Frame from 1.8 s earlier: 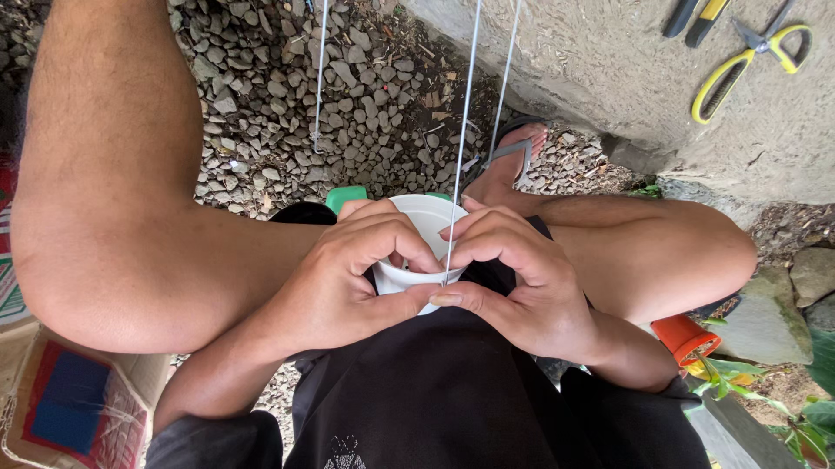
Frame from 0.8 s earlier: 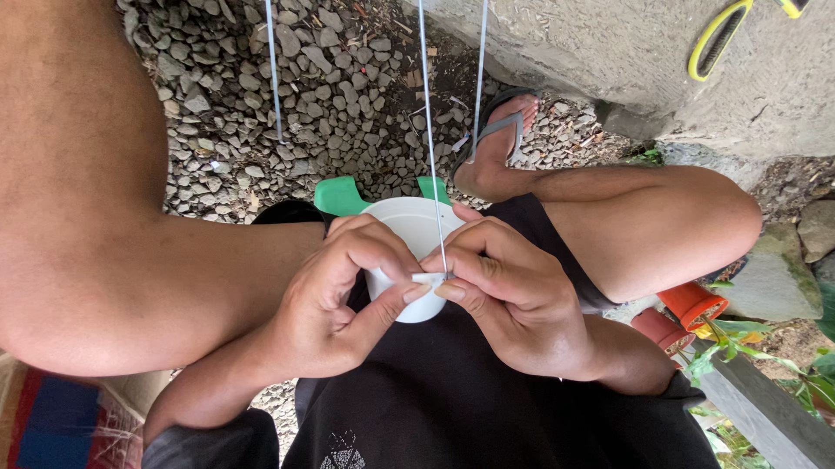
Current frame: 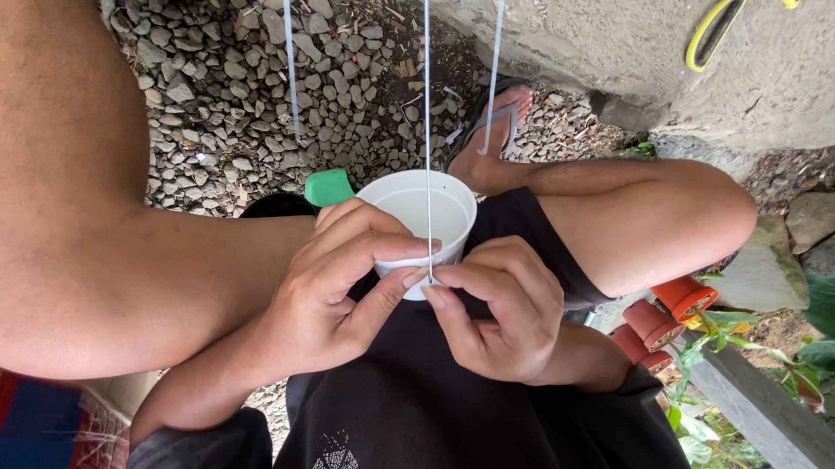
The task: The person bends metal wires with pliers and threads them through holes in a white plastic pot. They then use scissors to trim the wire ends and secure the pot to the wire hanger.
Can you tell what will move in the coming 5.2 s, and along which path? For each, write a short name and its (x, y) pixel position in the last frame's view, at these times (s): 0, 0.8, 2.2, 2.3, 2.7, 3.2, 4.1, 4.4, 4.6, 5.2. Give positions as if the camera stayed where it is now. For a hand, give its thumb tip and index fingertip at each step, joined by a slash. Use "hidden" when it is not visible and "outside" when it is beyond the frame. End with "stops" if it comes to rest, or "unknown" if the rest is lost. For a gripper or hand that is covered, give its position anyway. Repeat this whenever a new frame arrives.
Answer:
white plastic pot: (417, 228) (413, 226) (398, 269) (394, 271) (392, 276) (390, 274) (435, 258) (463, 245) (476, 238) (447, 236)
three-strand wire hanger: (428, 130) (456, 127) (463, 114) (459, 116) (460, 118) (446, 114) (490, 102) (386, 89) (411, 120) (390, 105)
left hand: (416, 276)/(426, 248) (414, 267)/(440, 236) (317, 187)/(338, 248) (313, 188)/(332, 259) (317, 192)/(333, 260) (319, 195)/(332, 259) (372, 218)/(405, 242) (415, 214)/(438, 218) (426, 225)/(459, 182) (384, 307)/(374, 131)
right hand: (429, 279)/(445, 265) (451, 264)/(463, 254) (478, 251)/(474, 235) (473, 260)/(470, 243) (464, 265)/(465, 246) (454, 260)/(460, 243) (493, 217)/(465, 200) (545, 211)/(528, 179) (507, 224)/(517, 199) (405, 235)/(419, 220)

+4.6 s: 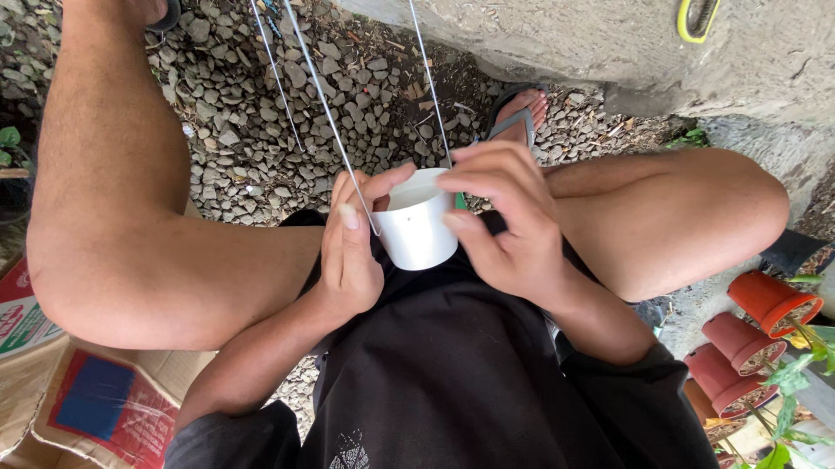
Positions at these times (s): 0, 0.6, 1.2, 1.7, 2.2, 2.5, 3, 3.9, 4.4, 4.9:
white plastic pot: (415, 223) (383, 221) (354, 225) (350, 234) (349, 236) (349, 239) (372, 242) (369, 236) (370, 230) (374, 229)
three-strand wire hanger: (330, 115) (314, 104) (326, 101) (320, 102) (317, 105) (311, 107) (320, 107) (330, 105) (333, 100) (342, 100)
left hand: (348, 208)/(402, 172) (308, 285)/(322, 133) (280, 288)/(309, 131) (288, 246)/(343, 205) (313, 258)/(351, 229) (311, 254)/(346, 231) (369, 262)/(362, 239) (381, 254)/(381, 231) (387, 247)/(384, 219) (386, 250)/(385, 219)
right hand: (442, 206)/(450, 180) (343, 223)/(357, 208) (351, 223)/(364, 213) (349, 225)/(356, 211) (350, 226)/(354, 213) (346, 228)/(350, 215) (354, 232)/(361, 222) (361, 226)/(360, 209) (364, 219)/(363, 206) (369, 216)/(365, 201)

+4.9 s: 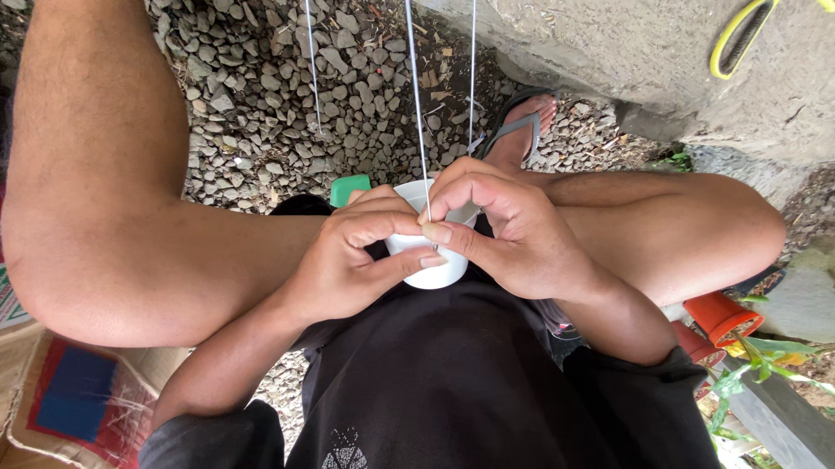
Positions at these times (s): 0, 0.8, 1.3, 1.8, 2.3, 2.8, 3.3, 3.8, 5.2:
white plastic pot: (429, 245) (456, 222) (468, 220) (458, 215) (455, 214) (450, 239) (441, 268) (402, 295) (380, 297)
three-strand wire hanger: (419, 111) (467, 122) (501, 123) (496, 121) (492, 123) (458, 115) (377, 93) (511, 103) (424, 145)
left hand: (434, 266)/(439, 234) (454, 248)/(473, 215) (471, 247)/(494, 221) (467, 250)/(489, 223) (468, 251)/(486, 223) (457, 249)/(451, 236) (411, 259)/(415, 253) (339, 280)/(351, 280) (319, 262)/(342, 250)
right hand: (429, 233)/(429, 218) (471, 238)/(487, 235) (496, 240)/(503, 236) (488, 240)/(501, 239) (483, 238)/(500, 237) (519, 181)/(528, 168) (454, 125)/(440, 108) (513, 217)/(468, 198) (418, 291)/(412, 270)

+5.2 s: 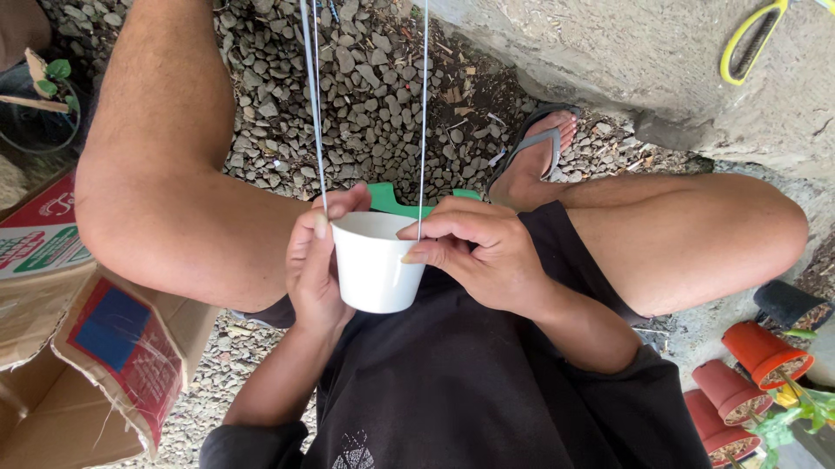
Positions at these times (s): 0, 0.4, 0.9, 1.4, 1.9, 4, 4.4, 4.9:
white plastic pot: (377, 263) (367, 245) (356, 241) (343, 249) (399, 244) outside hidden hidden
three-strand wire hanger: (424, 117) (391, 107) (373, 98) outside outside hidden hidden hidden
left hand: (322, 223)/(346, 215) (376, 242)/(321, 187) (378, 232)/(321, 191) (363, 235)/(293, 196) (415, 226)/(359, 199) unknown
right hand: (411, 256)/(406, 233) (395, 237)/(380, 220) (392, 150)/(402, 108) (280, 134)/(334, 69) (334, 106)/(311, 93) unknown

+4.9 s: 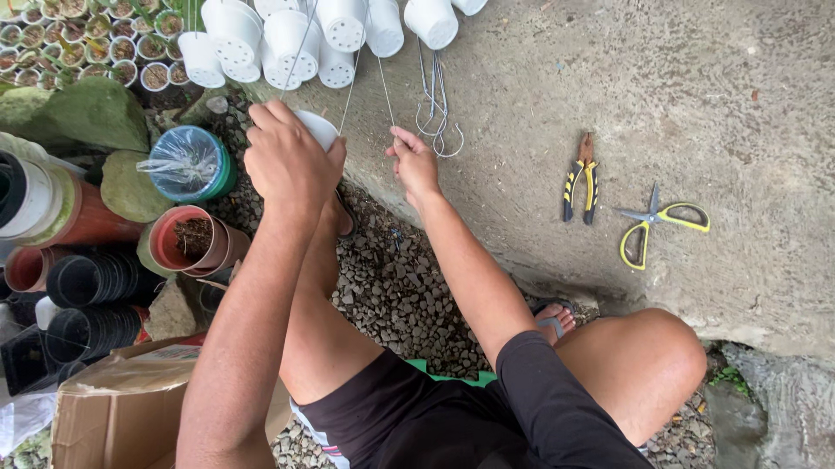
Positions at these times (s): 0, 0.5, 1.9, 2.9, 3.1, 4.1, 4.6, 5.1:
white plastic pot: (317, 129) (294, 209) (488, 393) (483, 379) (482, 376) (483, 379) (471, 384) (481, 376)
three-strand wire hanger: (352, 81) (337, 100) (544, 314) (541, 307) (540, 303) (538, 302) (505, 296) (529, 285)
left hand: (346, 131)/(276, 111) (332, 199)/(254, 185) (458, 351)/(508, 368) (450, 338)/(506, 352) (449, 336)/(504, 350) (452, 340)/(504, 355) (445, 354)/(484, 367) (457, 359)/(495, 359)
right hand: (381, 112)/(375, 92) (390, 155)/(383, 131) (534, 364)/(537, 337) (516, 359)/(523, 339) (513, 357)/(522, 340) (519, 368)/(527, 341) (504, 387)/(502, 370) (506, 399)/(509, 387)

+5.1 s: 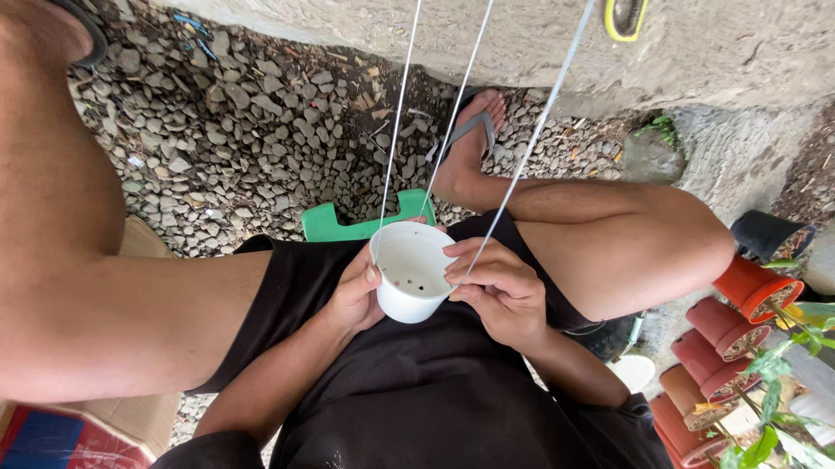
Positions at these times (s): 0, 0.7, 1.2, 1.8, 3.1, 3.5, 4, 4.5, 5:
white plastic pot: (414, 271) (437, 291) (372, 272) (300, 202) (251, 123) (312, 134) (245, 160) (189, 192) (206, 207)
three-strand wire hanger: (458, 104) hidden hidden hidden outside outside outside outside outside
right hand: (451, 294)/(453, 282) (530, 292)/(622, 242) (407, 347)/(623, 279) (342, 315)/(482, 268) outside outside outside (532, 7)/outside outside

